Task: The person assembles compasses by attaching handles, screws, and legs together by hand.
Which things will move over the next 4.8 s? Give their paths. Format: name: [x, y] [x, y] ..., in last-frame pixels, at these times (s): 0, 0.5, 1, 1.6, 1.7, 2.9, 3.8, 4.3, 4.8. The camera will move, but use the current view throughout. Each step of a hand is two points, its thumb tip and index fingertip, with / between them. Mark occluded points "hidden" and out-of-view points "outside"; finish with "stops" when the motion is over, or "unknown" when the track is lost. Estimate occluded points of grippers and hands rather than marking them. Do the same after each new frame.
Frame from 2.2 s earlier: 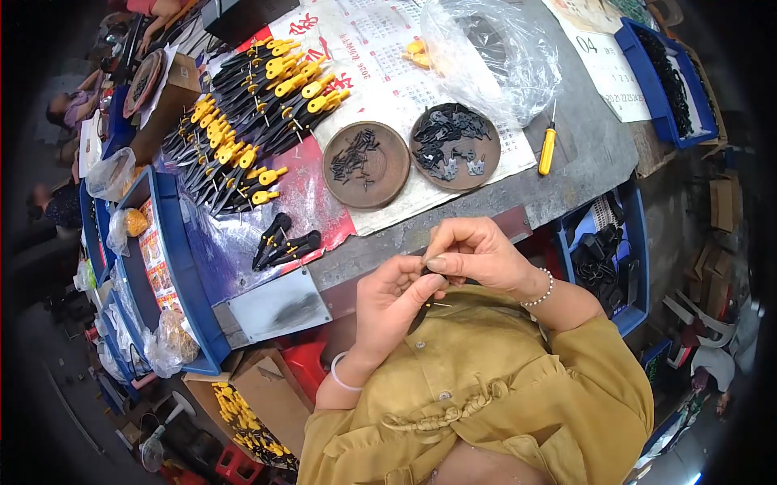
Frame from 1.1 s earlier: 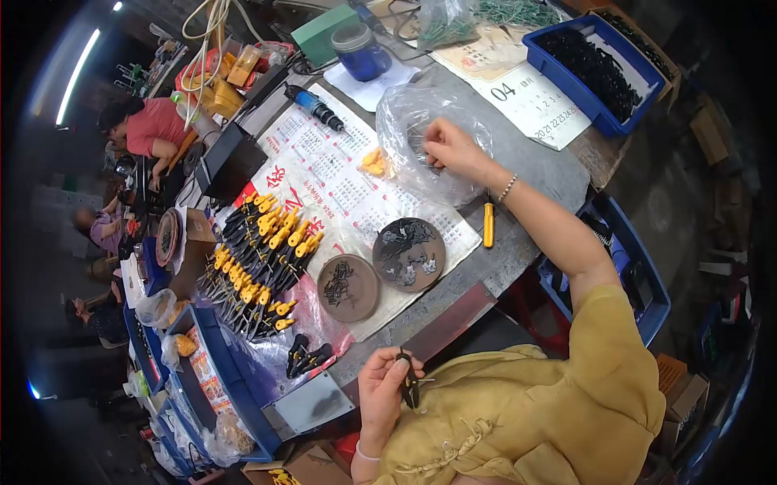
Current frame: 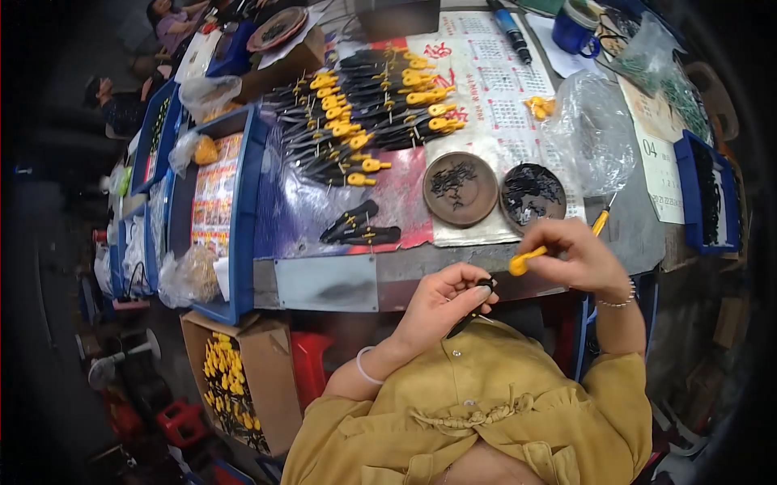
black compass legs: [474, 306] [452, 312] [463, 310] [462, 318] [461, 318] [425, 315] [418, 295] [428, 295] [437, 300]
yellow compass handle: [523, 262] [483, 259] [484, 272] [476, 278] [475, 278] [434, 277] [424, 266] [442, 270] [455, 277]
left hand: [480, 290]/[488, 281] [457, 296]/[465, 284] [470, 296]/[476, 286] [473, 294]/[466, 259] [472, 293]/[464, 258] [434, 292]/[438, 278] [428, 283]/[429, 264] [437, 291]/[435, 268] [453, 297]/[453, 277]
right hand: [532, 260]/[527, 254] [492, 238]/[478, 245] [489, 259]/[481, 263] [482, 260]/[474, 268] [481, 262]/[475, 270] [469, 200]/[469, 199] [437, 285]/[439, 276] [450, 289]/[456, 282] [453, 292]/[451, 271]

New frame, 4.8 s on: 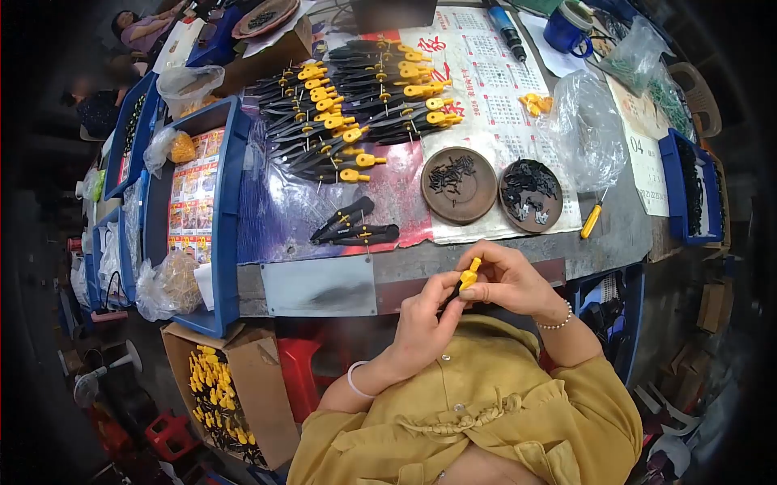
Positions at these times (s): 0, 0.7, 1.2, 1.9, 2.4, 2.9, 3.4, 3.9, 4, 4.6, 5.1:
black compass legs: [449, 301] [413, 300] [375, 91] [374, 86] [371, 78] hidden hidden hidden hidden hidden hidden
yellow compass handle: [469, 276] [447, 161] [424, 79] [409, 79] [404, 72] hidden hidden hidden hidden hidden hidden
black compass legs: [344, 218] [344, 218] [344, 218] [344, 218] [353, 212] [344, 216] [370, 253] [423, 264] [425, 272] [440, 290] [453, 299]
left hand: [463, 297]/[461, 275] [420, 280]/[426, 272] [300, 258]/[291, 228] [323, 269]/[325, 259] [354, 214]/[354, 194] [352, 211]/[352, 193] [360, 223]/[363, 208] [420, 266]/[403, 227] [446, 290]/[415, 235] [451, 275]/[456, 250] [472, 288]/[474, 266]
right hand: [465, 291]/[461, 269] [438, 291]/[431, 278] [428, 90]/[425, 78] [410, 89]/[405, 74] [472, 228]/[462, 207] [487, 274]/[485, 255] [427, 288]/[417, 273] [436, 284]/[436, 270] [440, 293]/[442, 274] [511, 268]/[514, 258] [540, 206]/[543, 199]

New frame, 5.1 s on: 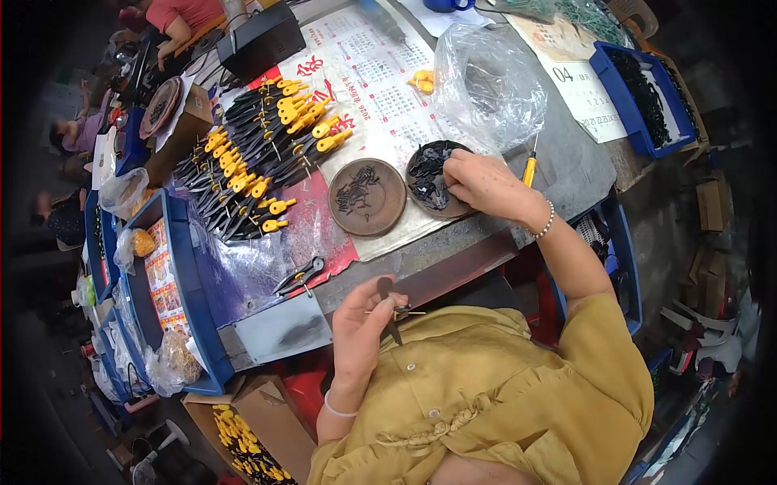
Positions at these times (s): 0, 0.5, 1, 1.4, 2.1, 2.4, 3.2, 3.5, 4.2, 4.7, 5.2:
black compass legs: [391, 310] [394, 308] [394, 308] [399, 316] [410, 325] [415, 330] [442, 305] [451, 313] [444, 308] [422, 305] [396, 327]
yellow compass handle: hidden hidden hidden hidden hidden hidden hidden hidden [461, 70] [470, 223] [411, 267]
left hand: [390, 302]/[389, 278] [398, 301]/[397, 282] [398, 297]/[401, 280] [406, 304]/[411, 285] [414, 300]/[417, 294] [415, 304]/[422, 303] [443, 297]/[448, 285] [439, 301]/[440, 295] [425, 289]/[425, 283] [419, 285]/[421, 278] [402, 306]/[406, 294]
right hand: [456, 186]/[456, 179] [462, 182]/[460, 174] [455, 171]/[443, 158] [413, 273]/[407, 274] [416, 285]/[412, 289] [422, 294]/[417, 301] [448, 282]/[438, 282] [471, 262]/[461, 263] [470, 72]/[465, 69] [471, 201]/[469, 209] [408, 242]/[419, 250]

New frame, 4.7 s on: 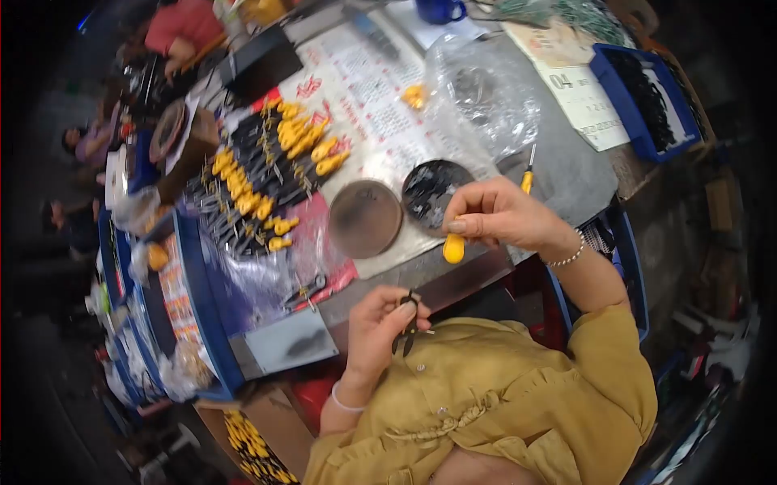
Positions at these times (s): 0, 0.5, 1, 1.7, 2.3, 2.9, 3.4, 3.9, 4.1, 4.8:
black compass legs: [408, 325] [393, 341] [381, 332] [381, 351] [377, 333] [381, 337] [382, 342] [384, 353] [383, 351] [376, 348]
yellow compass handle: [454, 247] [398, 288] [390, 315] [407, 334] [389, 308] [389, 317] [387, 315] [382, 318] [379, 315] [369, 309]
left hand: [409, 304]/[411, 298] [392, 323]/[397, 312] [392, 324]/[394, 311] [381, 328]/[390, 318] [386, 329]/[392, 318] [394, 332]/[395, 323] [390, 328]/[366, 291] [382, 329]/[365, 289] [379, 333]/[369, 296] [372, 324]/[362, 290]
right hand: [454, 226]/[454, 233] [394, 266]/[407, 272] [378, 300]/[406, 300] [392, 332]/[372, 315] [384, 289]/[383, 289] [384, 299]/[383, 299] [385, 300]/[382, 299] [373, 303]/[375, 305] [369, 298]/[371, 300] [360, 289]/[364, 295]

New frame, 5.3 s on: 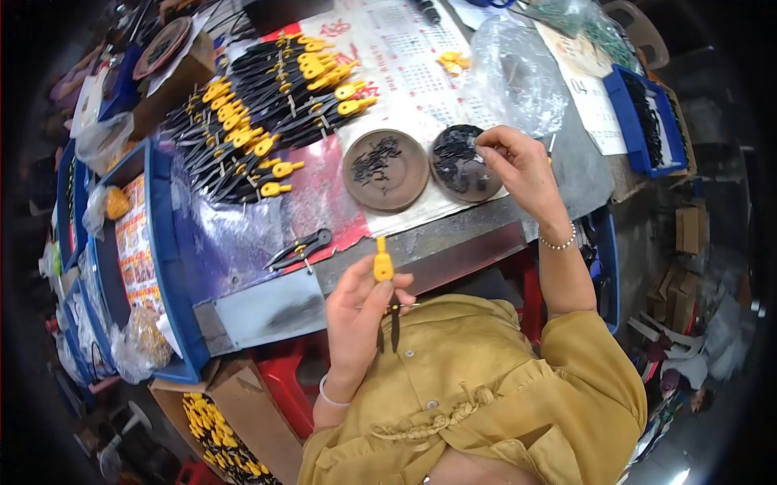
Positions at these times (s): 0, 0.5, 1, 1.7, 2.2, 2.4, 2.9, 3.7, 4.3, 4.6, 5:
black compass legs: [390, 312] [410, 309] [403, 317] [405, 322] [423, 319] [406, 309] [406, 311] [420, 312] [416, 322] stops
yellow compass handle: [382, 264] [404, 263] [401, 266] [399, 268] [419, 273] [413, 269] [416, 275] [430, 276] [417, 288] [415, 282] [412, 277]
left hand: [387, 284]/[383, 256] [403, 286]/[397, 256] [406, 281]/[402, 249] [406, 282]/[405, 252] [421, 289]/[414, 258] [418, 285]/[410, 255] [422, 287]/[413, 256] [432, 289]/[428, 267] [424, 286]/[425, 279] [420, 289]/[422, 276] [393, 274]/[422, 269]
right hand: [486, 150]/[484, 143] [477, 164]/[479, 159] [475, 161]/[472, 157] [467, 244]/[461, 236] [432, 287]/[429, 283] [424, 282]/[423, 277] [427, 277]/[428, 250] [431, 278]/[427, 264] [424, 263]/[416, 267] [415, 249]/[411, 268] [414, 240]/[406, 261]

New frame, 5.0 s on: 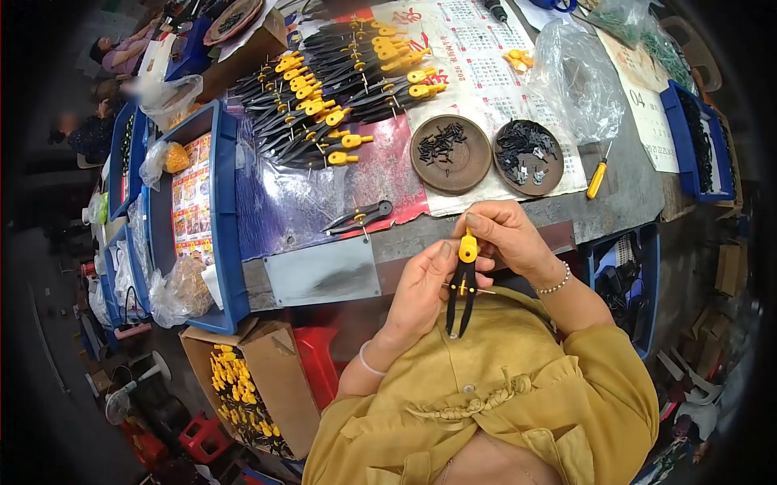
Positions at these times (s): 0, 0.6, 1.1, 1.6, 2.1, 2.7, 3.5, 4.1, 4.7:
black compass legs: [463, 291] [444, 276] [412, 272] [327, 25] [325, 28] [310, 31] hidden hidden hidden
yellow compass handle: [467, 247] [451, 230] [401, 95] [365, 19] [366, 22] [346, 24] hidden hidden hidden
black compass legs: [361, 217] [361, 217] [361, 217] [361, 217] [361, 217] [368, 216] [440, 254] [440, 277] [443, 286]
left hand: [449, 246]/[476, 248] [455, 243]/[464, 235] [422, 266]/[419, 203] [344, 257]/[346, 235] [354, 258]/[359, 238] [365, 234]/[360, 206] [427, 255]/[434, 222] [449, 274]/[449, 249] [454, 271]/[454, 251]
right hand: [472, 218]/[461, 238] [460, 235]/[447, 207] [464, 259]/[451, 244] [372, 26]/[368, 17] [375, 33]/[368, 27] [445, 175]/[428, 155] [434, 294]/[418, 285] [464, 302]/[450, 273] [551, 180]/[551, 169]

